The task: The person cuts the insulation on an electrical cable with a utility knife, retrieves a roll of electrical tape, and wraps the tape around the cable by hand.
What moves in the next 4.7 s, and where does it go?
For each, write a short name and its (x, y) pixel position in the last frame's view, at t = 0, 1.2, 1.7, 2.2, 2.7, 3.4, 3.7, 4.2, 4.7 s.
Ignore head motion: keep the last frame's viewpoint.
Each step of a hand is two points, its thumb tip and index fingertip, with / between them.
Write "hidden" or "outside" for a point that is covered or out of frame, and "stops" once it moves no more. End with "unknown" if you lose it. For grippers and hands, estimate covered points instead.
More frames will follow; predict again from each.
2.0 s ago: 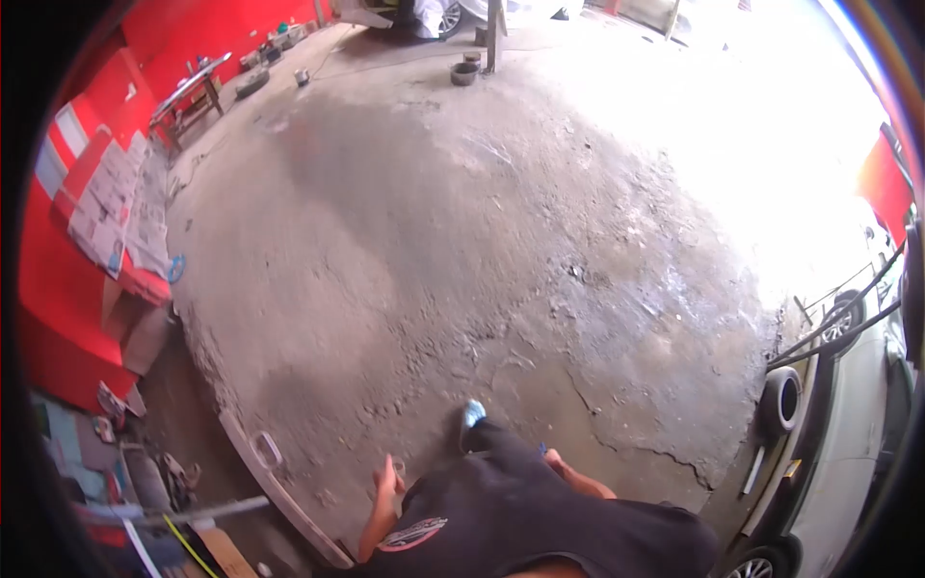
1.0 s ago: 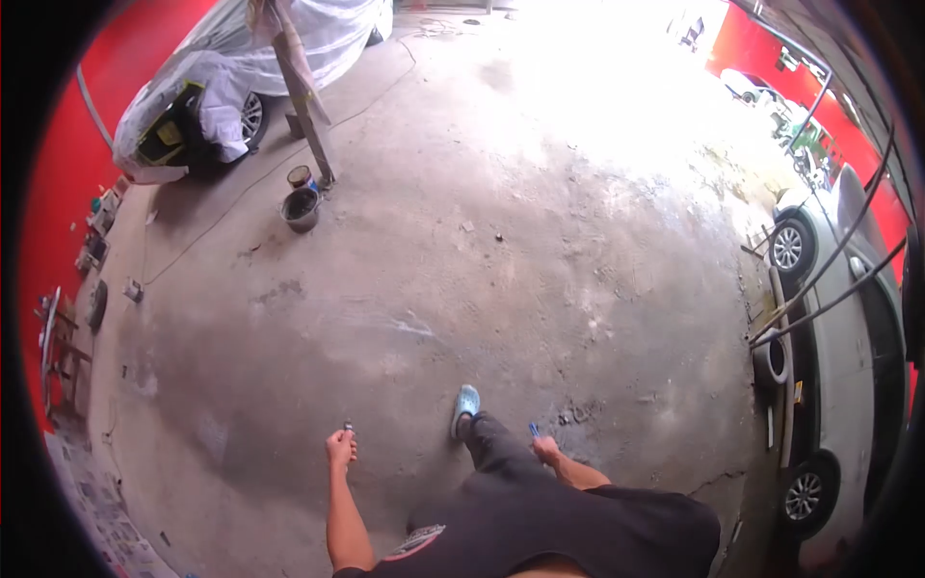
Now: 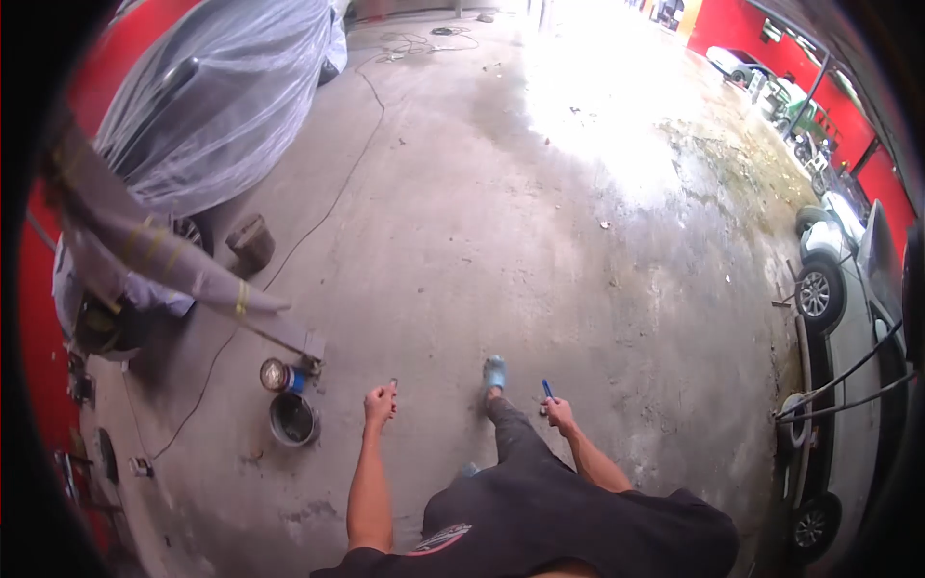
blue utility knife: (548, 392) (513, 116) (510, 70) (500, 44) (504, 37) (492, 15) (487, 14) (466, 9) (447, 10)
roll of black electrical tape: (393, 386) (426, 81) (435, 108) (446, 36) (452, 39) (453, 4) (447, 16) (453, 18) (431, 15)
left hand: (392, 384)/(394, 395) (428, 79)/(426, 79) (441, 102)/(433, 107) (449, 33)/(449, 35) (454, 35)/(453, 37) (454, 1)/(454, 3) (450, 14)/(451, 15) (454, 16)/(454, 17) (431, 13)/(433, 14)
right hand: (547, 398)/(541, 405) (510, 120)/(508, 123) (509, 72)/(508, 75) (498, 45)/(497, 48) (502, 38)/(502, 40) (490, 16)/(491, 18) (486, 14)/(487, 16) (466, 9)/(467, 11) (447, 9)/(448, 11)

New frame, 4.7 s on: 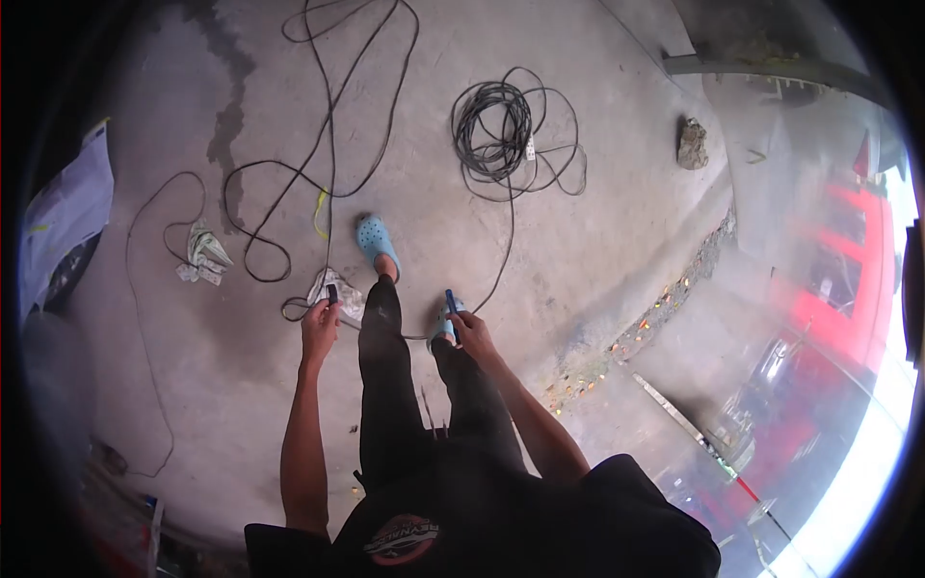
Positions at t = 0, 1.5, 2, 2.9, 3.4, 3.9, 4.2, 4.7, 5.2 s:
blue utility knife: (451, 305) (299, 236) (306, 253) (376, 203) (373, 189) (364, 204) stops
roll of black electrical tape: (332, 295) (394, 198) (394, 198) (394, 198) (394, 198) (390, 198) (360, 202) (362, 215) (363, 222)
long black electrical cable: (303, 171) (295, 215) (297, 227) (336, 199) (330, 215) (319, 221) (321, 217) (330, 209) (330, 212)
left hand: (336, 305)/(341, 306) (283, 285)/(279, 281) (305, 255)/(302, 253) (354, 225)/(350, 225) (348, 242)/(344, 240) (328, 246)/(327, 243) (341, 238)/(333, 236) (357, 231)/(348, 227) (357, 234)/(349, 229)
right hand: (451, 315)/(447, 320) (363, 202)/(362, 197) (358, 217)/(357, 217) (364, 208)/(367, 210) (392, 172)/(389, 167) (389, 204)/(387, 198) (364, 202)/(363, 204) (372, 210)/(367, 215) (365, 218)/(367, 214)

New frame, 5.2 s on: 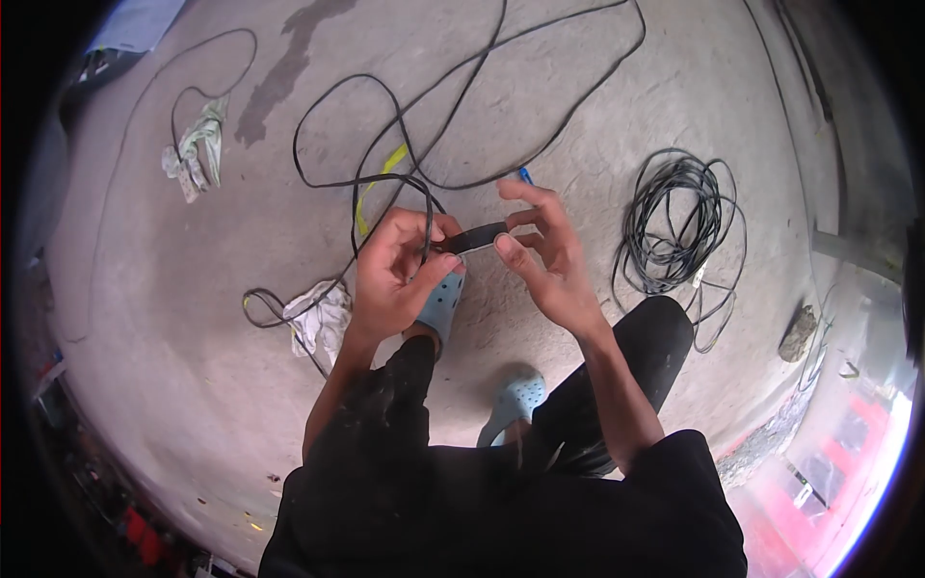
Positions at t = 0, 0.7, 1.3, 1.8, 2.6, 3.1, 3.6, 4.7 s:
roll of black electrical tape: (476, 238) (463, 215) (465, 254) (481, 242) (470, 246) (471, 243) (469, 238) (449, 236)
long black electrical cable: (405, 181) (387, 198) (401, 199) (411, 181) (415, 183) (416, 181) (406, 180) (404, 196)
left hand: (450, 257)/(437, 233) (386, 223)/(417, 212) (398, 239)/(422, 200) (446, 256)/(422, 183) (448, 251)/(424, 180) (448, 246)/(425, 182) (442, 242)/(419, 179) (412, 232)/(423, 206)
right hand: (502, 229)/(502, 223) (465, 235)/(455, 220) (467, 278)/(466, 263) (482, 271)/(483, 255) (473, 277)/(475, 258) (476, 272)/(476, 257) (475, 268)/(474, 250) (469, 239)/(459, 248)

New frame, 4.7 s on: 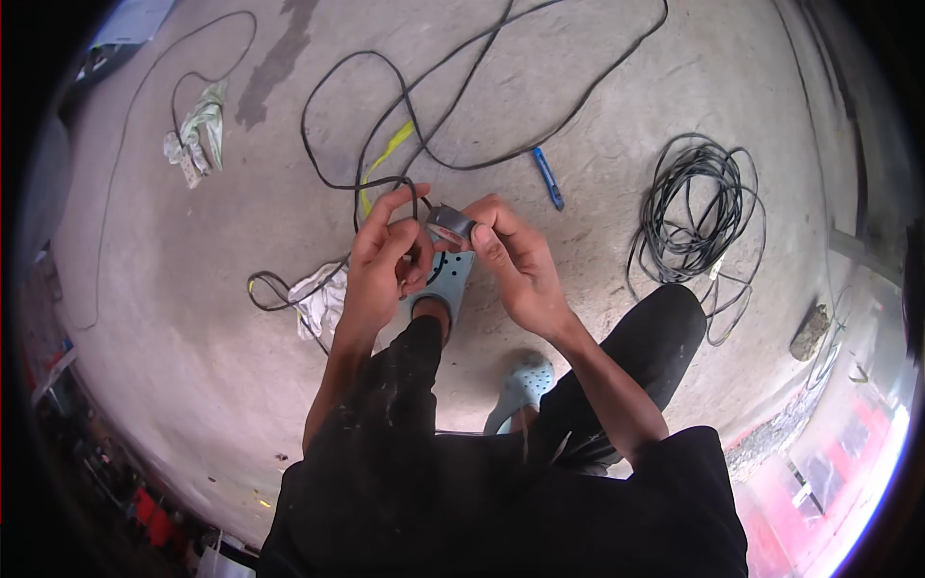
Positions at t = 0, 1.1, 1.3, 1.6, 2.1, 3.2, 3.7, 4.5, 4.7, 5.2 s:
roll of black electrical tape: (452, 227) (419, 240) (420, 243) (422, 246) (425, 247) (670, 213) (726, 269) (701, 270) (697, 277) (704, 279)
long black electrical cable: (405, 182) (381, 206) (382, 211) (385, 216) (397, 219) (613, 258) (683, 272) (691, 288) (696, 294) (698, 293)
left hand: (413, 222)/(425, 192) (383, 248)/(399, 225) (392, 255)/(400, 227) (399, 261)/(401, 234) (424, 271)/(411, 240) (585, 254)/(602, 238) (674, 237)/(681, 246) (678, 250)/(698, 244) (679, 254)/(710, 264) (682, 254)/(711, 256)
right hand: (473, 233)/(462, 241) (440, 235)/(426, 248) (441, 236)/(428, 254) (441, 238)/(431, 256) (431, 241)/(437, 253) (706, 211)/(668, 224) (749, 266)/(719, 272) (714, 264)/(703, 260) (716, 265)/(701, 261) (725, 267)/(703, 264)

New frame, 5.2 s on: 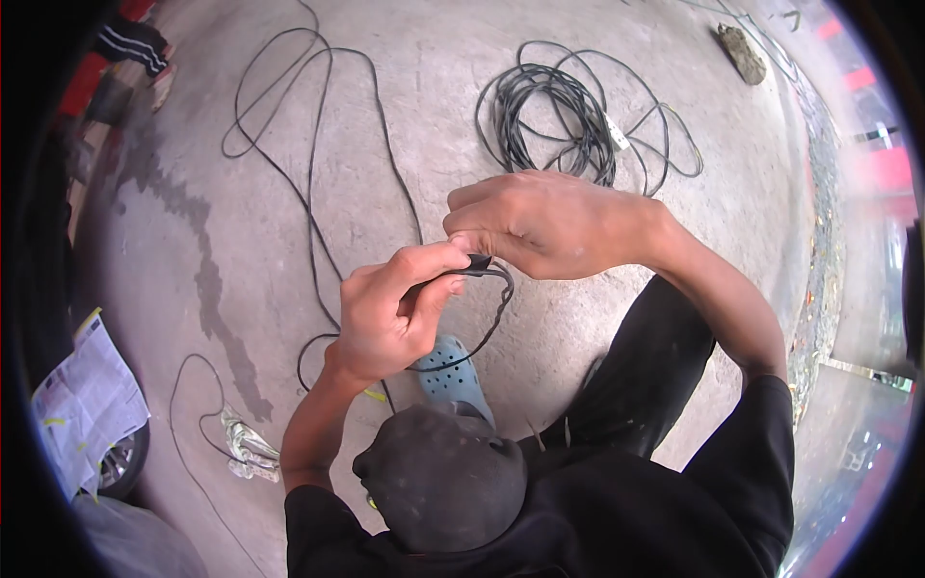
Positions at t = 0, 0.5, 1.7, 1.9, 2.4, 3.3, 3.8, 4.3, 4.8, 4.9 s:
roll of black electrical tape: (478, 262) (451, 260) (439, 239) (437, 235) (449, 234) (424, 223) (446, 232) (440, 237) (430, 234) (428, 232)
long black electrical cable: (491, 273) (475, 271) (469, 268) (447, 267) (463, 266) (446, 247) (448, 232) (447, 225) (439, 226) (436, 227)
left hand: (448, 271)/(451, 253) (436, 266)/(424, 256) (423, 270)/(395, 251) (425, 263)/(399, 251) (425, 274)/(414, 249) (410, 251)/(409, 246) (405, 230)/(410, 228) (405, 232)/(414, 232) stops
right hand: (466, 243)/(478, 245) (452, 249)/(462, 235) (456, 209)/(453, 194) (464, 260)/(461, 243) (459, 274)/(458, 261) (466, 295)/(455, 244) (461, 324)/(453, 259) (478, 272)/(468, 249) (462, 270)/(455, 239) (458, 277)/(451, 238)

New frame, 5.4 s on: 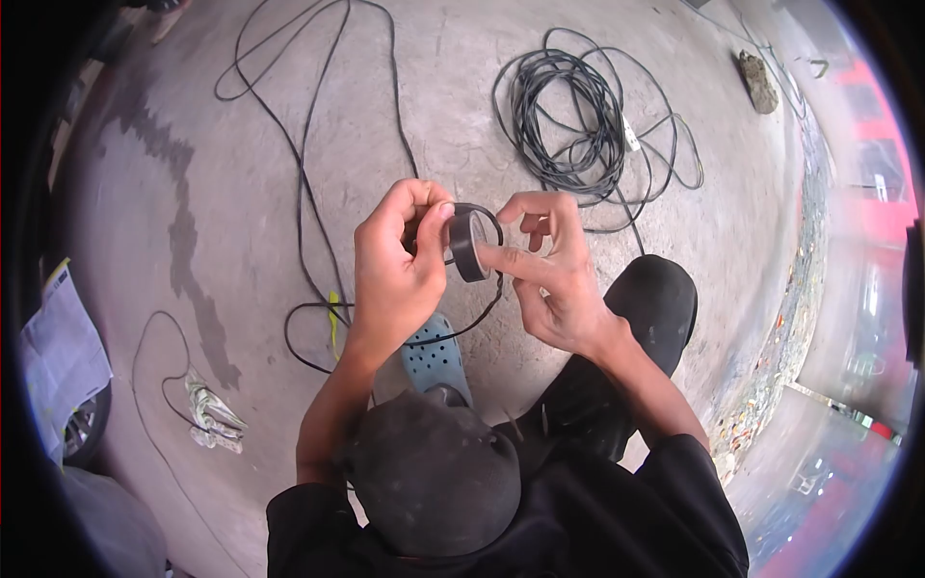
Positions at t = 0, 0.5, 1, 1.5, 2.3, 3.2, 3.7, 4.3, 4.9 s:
roll of black electrical tape: (468, 244) (507, 210) (515, 203) (512, 207) (512, 206) (483, 277) (493, 268) (498, 299) (539, 222)
long black electrical cable: (477, 208) (485, 250) (488, 248) (487, 258) (487, 268) (497, 271) (496, 250) (487, 256) (497, 263)
left hand: (442, 206)/(446, 208) (470, 238)/(472, 240) (472, 248)/(466, 252) (475, 260)/(467, 263) (474, 269)/(473, 259) (462, 264)/(472, 254) (472, 253)/(477, 260) (474, 249)/(486, 263) (483, 268)/(490, 268)
right hand: (515, 271)/(477, 248) (503, 249)/(494, 225) (507, 247)/(499, 223) (512, 250)/(499, 228) (494, 250)/(507, 242) (509, 253)/(520, 248) (527, 275)/(527, 270) (510, 318)/(497, 288) (523, 260)/(514, 240)

